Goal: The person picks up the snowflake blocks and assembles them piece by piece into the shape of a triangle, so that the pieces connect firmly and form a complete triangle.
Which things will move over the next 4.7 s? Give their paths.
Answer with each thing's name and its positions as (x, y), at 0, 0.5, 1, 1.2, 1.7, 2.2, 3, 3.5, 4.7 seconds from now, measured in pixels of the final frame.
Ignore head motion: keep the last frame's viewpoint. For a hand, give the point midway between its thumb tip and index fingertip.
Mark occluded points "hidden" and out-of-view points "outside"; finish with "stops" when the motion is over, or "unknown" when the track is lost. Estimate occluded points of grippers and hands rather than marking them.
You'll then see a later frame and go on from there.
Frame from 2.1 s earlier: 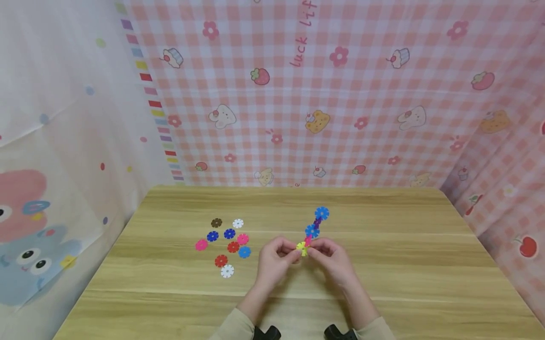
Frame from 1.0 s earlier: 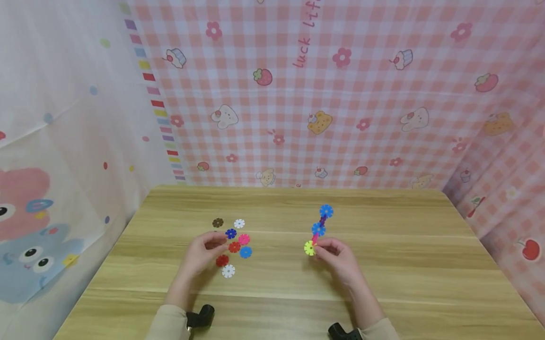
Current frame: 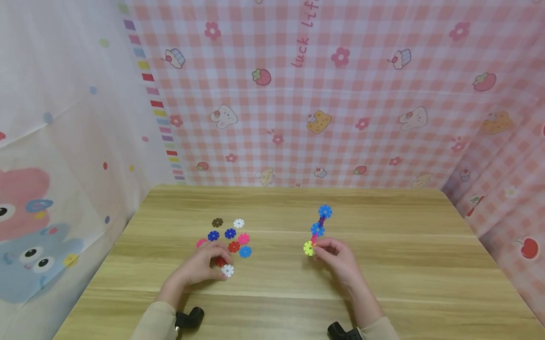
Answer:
chain of joined snowflake blocks: (318, 230) (318, 230) (317, 231) (316, 231) (312, 233) (311, 234) (310, 232) (305, 230) (311, 231)
white snowflake block: (227, 270) (228, 266) (252, 258) (266, 253) (289, 247) (294, 249) (300, 248) (296, 245) (306, 246)
left hand: (230, 267) (232, 262) (253, 253) (264, 249) (286, 243) (292, 247) (295, 247) (292, 244) (296, 245)

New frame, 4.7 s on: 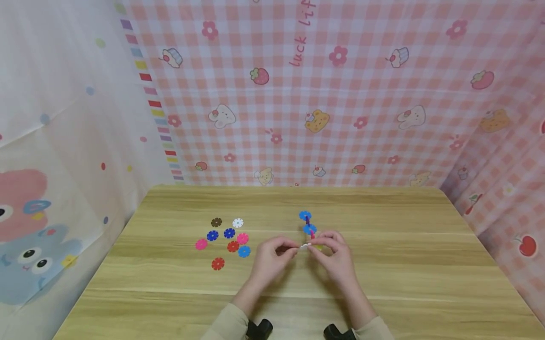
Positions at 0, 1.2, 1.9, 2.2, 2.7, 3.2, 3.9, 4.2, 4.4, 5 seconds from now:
chain of joined snowflake blocks: (310, 230) (312, 231) (311, 231) (312, 232) (308, 237) (304, 240) (306, 238) stops
red snowflake block: (218, 263) (218, 263) (218, 263) (218, 263) (218, 263) (251, 260) (292, 254) (292, 253) stops
left hand: (295, 244) (222, 251) (221, 257) (221, 259) (222, 259) (252, 254) (288, 248) (290, 245) (290, 245) (294, 246)

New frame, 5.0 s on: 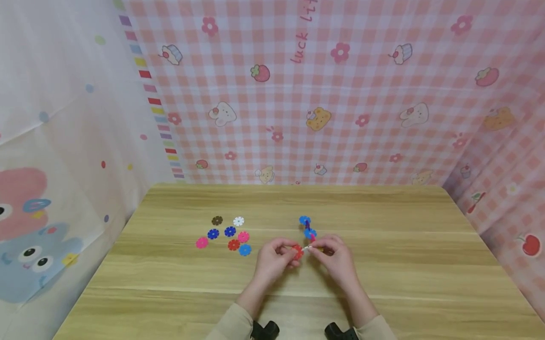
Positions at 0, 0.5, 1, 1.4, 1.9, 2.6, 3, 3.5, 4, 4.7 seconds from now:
left hand: (295, 245) (297, 246) (294, 247) (295, 248) (296, 248) (296, 248) (281, 241) (248, 229) stops
right hand: (307, 244) (306, 244) (304, 247) (299, 251) stops

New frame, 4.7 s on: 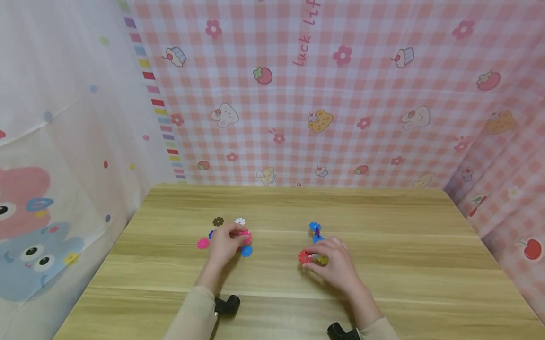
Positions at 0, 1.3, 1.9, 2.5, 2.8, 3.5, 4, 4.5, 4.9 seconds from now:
pink snowflake block: (246, 237) (294, 254) (295, 253) (298, 254) (301, 253) (302, 255) stops
left hand: (248, 231) (287, 247) (289, 247) (292, 248) (294, 248) (296, 249) (299, 251) (271, 242) (253, 240)

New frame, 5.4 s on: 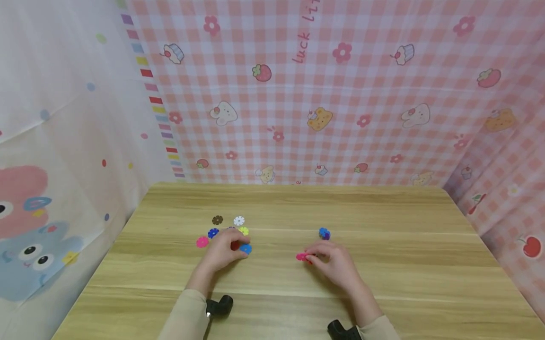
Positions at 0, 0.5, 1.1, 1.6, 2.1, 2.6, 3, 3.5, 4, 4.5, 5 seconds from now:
light blue snowflake block: (245, 249) (245, 248) (255, 246) (287, 255) (290, 254) (292, 257) (293, 255) (294, 256) (297, 256) (302, 258) (302, 259)
left hand: (250, 244) (249, 244) (257, 243) (287, 252) (289, 252) (291, 253) (293, 254) (292, 249) (293, 249) (297, 251) (277, 244)

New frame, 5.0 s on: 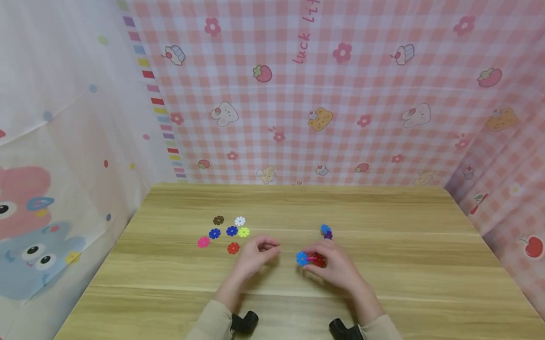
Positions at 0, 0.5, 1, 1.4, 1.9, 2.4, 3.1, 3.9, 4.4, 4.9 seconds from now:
pink snowflake block: (204, 242) (204, 242) (204, 242) (204, 242) (203, 242) (202, 243) (208, 243) (274, 250) (292, 253) (295, 255)
left hand: (278, 244) (244, 239) (216, 231) (210, 235) (207, 238) (206, 240) (212, 238) (273, 246) (291, 252) (292, 253)

